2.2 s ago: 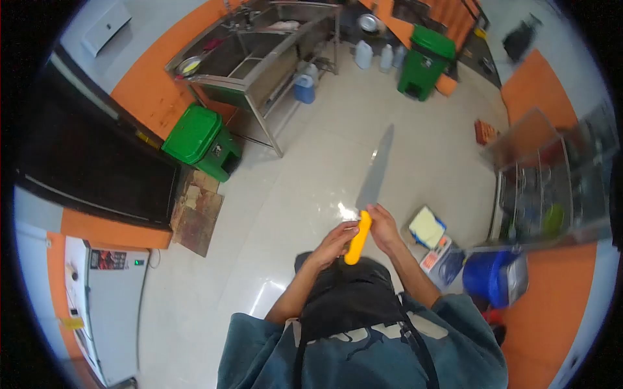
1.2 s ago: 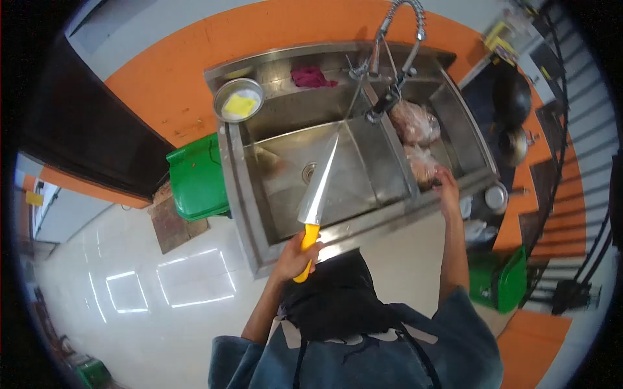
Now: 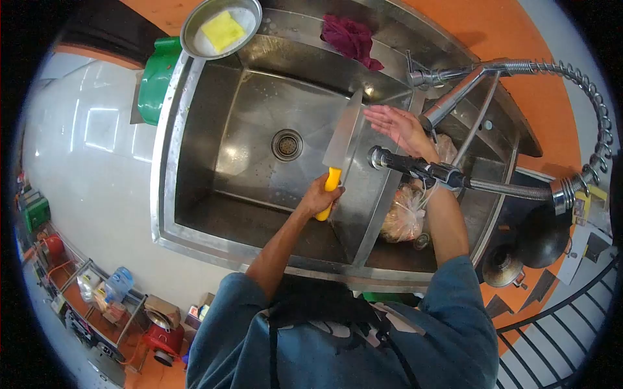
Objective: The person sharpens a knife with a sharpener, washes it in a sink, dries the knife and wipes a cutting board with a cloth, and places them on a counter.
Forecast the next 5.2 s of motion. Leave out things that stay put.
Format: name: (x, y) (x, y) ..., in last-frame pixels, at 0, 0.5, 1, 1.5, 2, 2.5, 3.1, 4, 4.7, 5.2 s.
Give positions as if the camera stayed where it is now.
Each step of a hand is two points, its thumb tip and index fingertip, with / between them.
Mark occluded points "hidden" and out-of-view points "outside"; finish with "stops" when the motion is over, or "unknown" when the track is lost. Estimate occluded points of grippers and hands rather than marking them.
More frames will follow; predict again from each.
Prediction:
yellow-handled knife: (339, 156) (345, 151) (354, 153) (348, 153) (344, 168) (340, 173) (330, 192) (329, 150) (331, 149) (321, 155)
left hand: (343, 189)/(338, 186) (352, 184)/(347, 182) (359, 187)/(355, 183) (352, 189)/(349, 186) (343, 202)/(341, 198) (332, 213)/(330, 206) (315, 226)/(315, 207) (330, 185)/(318, 175) (329, 187)/(319, 178) (316, 196)/(306, 188)
right hand: (386, 107)/(372, 108) (380, 106)/(370, 115) (362, 141)/(353, 143) (354, 174)/(343, 158) (347, 162)/(339, 144) (344, 141)/(345, 115) (347, 110)/(352, 96) (306, 145)/(315, 115) (324, 122)/(342, 100) (349, 116)/(359, 114)

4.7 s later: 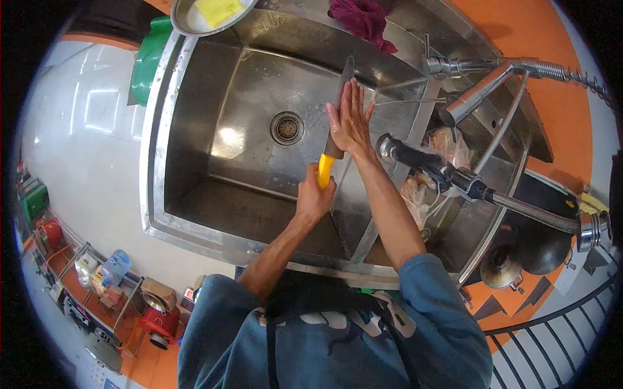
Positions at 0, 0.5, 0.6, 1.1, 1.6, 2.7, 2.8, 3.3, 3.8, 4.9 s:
yellow-handled knife: (334, 136) (322, 143) (315, 144) (320, 152) (323, 153) (282, 176) (278, 177) (234, 189) (203, 214) (231, 218)
metal tap handle: (427, 55) (427, 55) (427, 55) (427, 55) (427, 55) (439, 46) (438, 45) (435, 58) hidden hidden
left hand: (330, 178)/(320, 168) (315, 188)/(305, 178) (310, 189)/(299, 179) (309, 199)/(307, 184) (312, 201)/(309, 189) (274, 217)/(263, 200) (270, 218)/(260, 200) (227, 235)/(221, 213) (206, 242)/(200, 222) (254, 246)/(251, 235)
right hand: (328, 106)/(350, 83) (356, 102)/(366, 99) (362, 100)/(358, 104) (345, 114)/(342, 116) (356, 118)/(345, 117) (444, 51)/(435, 39) (449, 51)/(437, 37) (363, 198)/(358, 194) (307, 205)/(310, 176) (219, 238)/(222, 229)

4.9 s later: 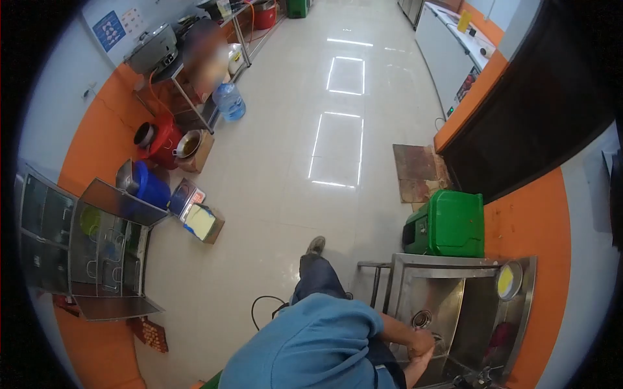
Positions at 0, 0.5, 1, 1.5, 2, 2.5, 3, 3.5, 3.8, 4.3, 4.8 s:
yellow-handled knife: (435, 338) (420, 214) (308, 69) (276, 29) (267, 19) (240, 12) (217, 22) (205, 32) stops
left hand: (421, 353)/(421, 348) (387, 219)/(386, 224) (299, 78)/(303, 79) (264, 42)/(264, 44) (208, 31)/(208, 30) (196, 31)/(196, 32) (198, 37)/(197, 40) (202, 32)/(202, 34) (210, 25)/(208, 26) (212, 28)/(211, 27) (214, 29)/(211, 29)
right hand: (438, 340)/(428, 335) (422, 274)/(414, 276) (324, 112)/(322, 122) (274, 35)/(275, 37) (266, 22)/(268, 23) (244, 11)/(244, 11) (225, 18)/(223, 17) (214, 27)/(213, 27) stops

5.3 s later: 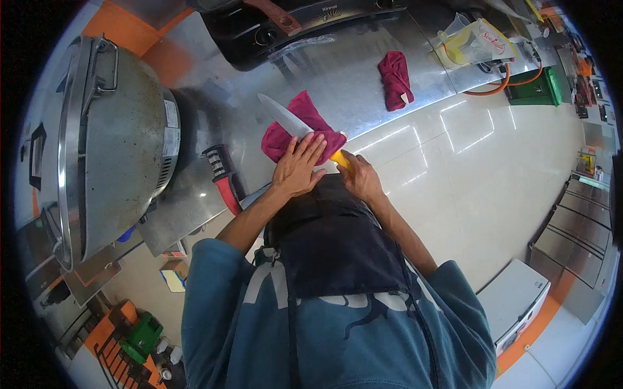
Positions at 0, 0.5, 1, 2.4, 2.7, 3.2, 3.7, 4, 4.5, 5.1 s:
yellow-handled knife: (305, 132) (318, 142) (337, 160) (306, 130) (291, 125) (293, 129) (310, 141) (329, 156) (362, 190) (342, 107)
magenta cloth: (297, 132) (297, 131) (300, 131) (304, 134) (312, 127) (312, 129) (313, 127) (312, 127) (310, 126) (300, 137)
left hand: (325, 170)/(324, 141) (324, 169)/(324, 139) (323, 167)/(323, 139) (289, 156)/(278, 151) (323, 166)/(319, 144) (313, 170)/(319, 144) (315, 172)/(321, 143) (315, 172)/(321, 143) (316, 170)/(320, 143) (265, 154)/(271, 145)
right hand: (341, 168)/(344, 151) (352, 177)/(355, 160) (369, 191)/(372, 175) (344, 171)/(347, 154) (330, 170)/(330, 157) (334, 174)/(333, 157) (348, 184)/(347, 169) (360, 196)/(361, 182) (391, 228)/(395, 218) (359, 152)/(367, 137)

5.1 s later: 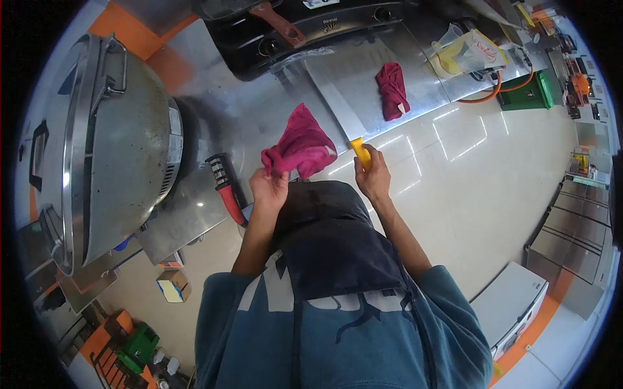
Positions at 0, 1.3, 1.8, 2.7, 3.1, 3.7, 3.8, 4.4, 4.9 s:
yellow-handled knife: (343, 117) (388, 92) stops
magenta cloth: (302, 146) (308, 160) (309, 140) (294, 137) (308, 135) (308, 126) (307, 120) (294, 122) (312, 116)
left hand: (268, 162)/(273, 154) (302, 137)/(322, 127) (290, 122)/(303, 116) (284, 124)/(302, 119) (304, 119)/(309, 114) (291, 103)/(313, 89) (300, 100)/(318, 88) (294, 119)/(293, 109) (342, 143)/(321, 136)
right hand: (359, 160)/(366, 146) (343, 94)/(321, 86) (295, 112)/(282, 116) (317, 114)/(321, 105) (310, 151)/(309, 128) (310, 118)/(301, 106) (314, 109)/(298, 107) (294, 124)/(297, 125) (452, 201)/(440, 199)

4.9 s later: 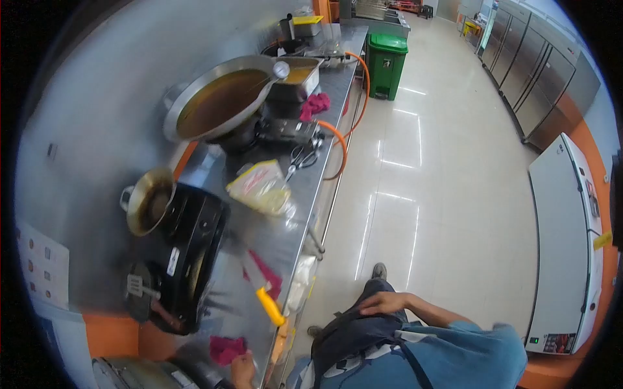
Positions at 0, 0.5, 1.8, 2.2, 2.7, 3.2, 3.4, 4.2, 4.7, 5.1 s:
yellow cutting board: (307, 20) (307, 20) (307, 20) (307, 20) (307, 20) (303, 19) (306, 20) (327, 18) (339, 17) (343, 25)
round wire rack: hidden hidden (307, 16) (307, 16) (306, 16) (304, 15) (306, 14) (333, 13) (328, 29) (327, 29)
left hand: (254, 350)/(246, 350) (406, 175)/(397, 179) (352, 26)/(347, 29) (317, 19)/(314, 24) (315, 19)/(314, 23) (314, 20)/(312, 25) (318, 21)/(316, 24) (344, 19)/(336, 22) (362, 17)/(356, 23) (365, 24)/(361, 31)
right hand: (363, 314)/(362, 312) (432, 198)/(432, 201) (401, 42)/(401, 42) (342, 12)/(338, 9) (314, 14)/(305, 10) (312, 15)/(302, 11) (312, 13)/(304, 9) (339, 14)/(334, 11) (337, 29)/(325, 26) (311, 9)/(310, 9)

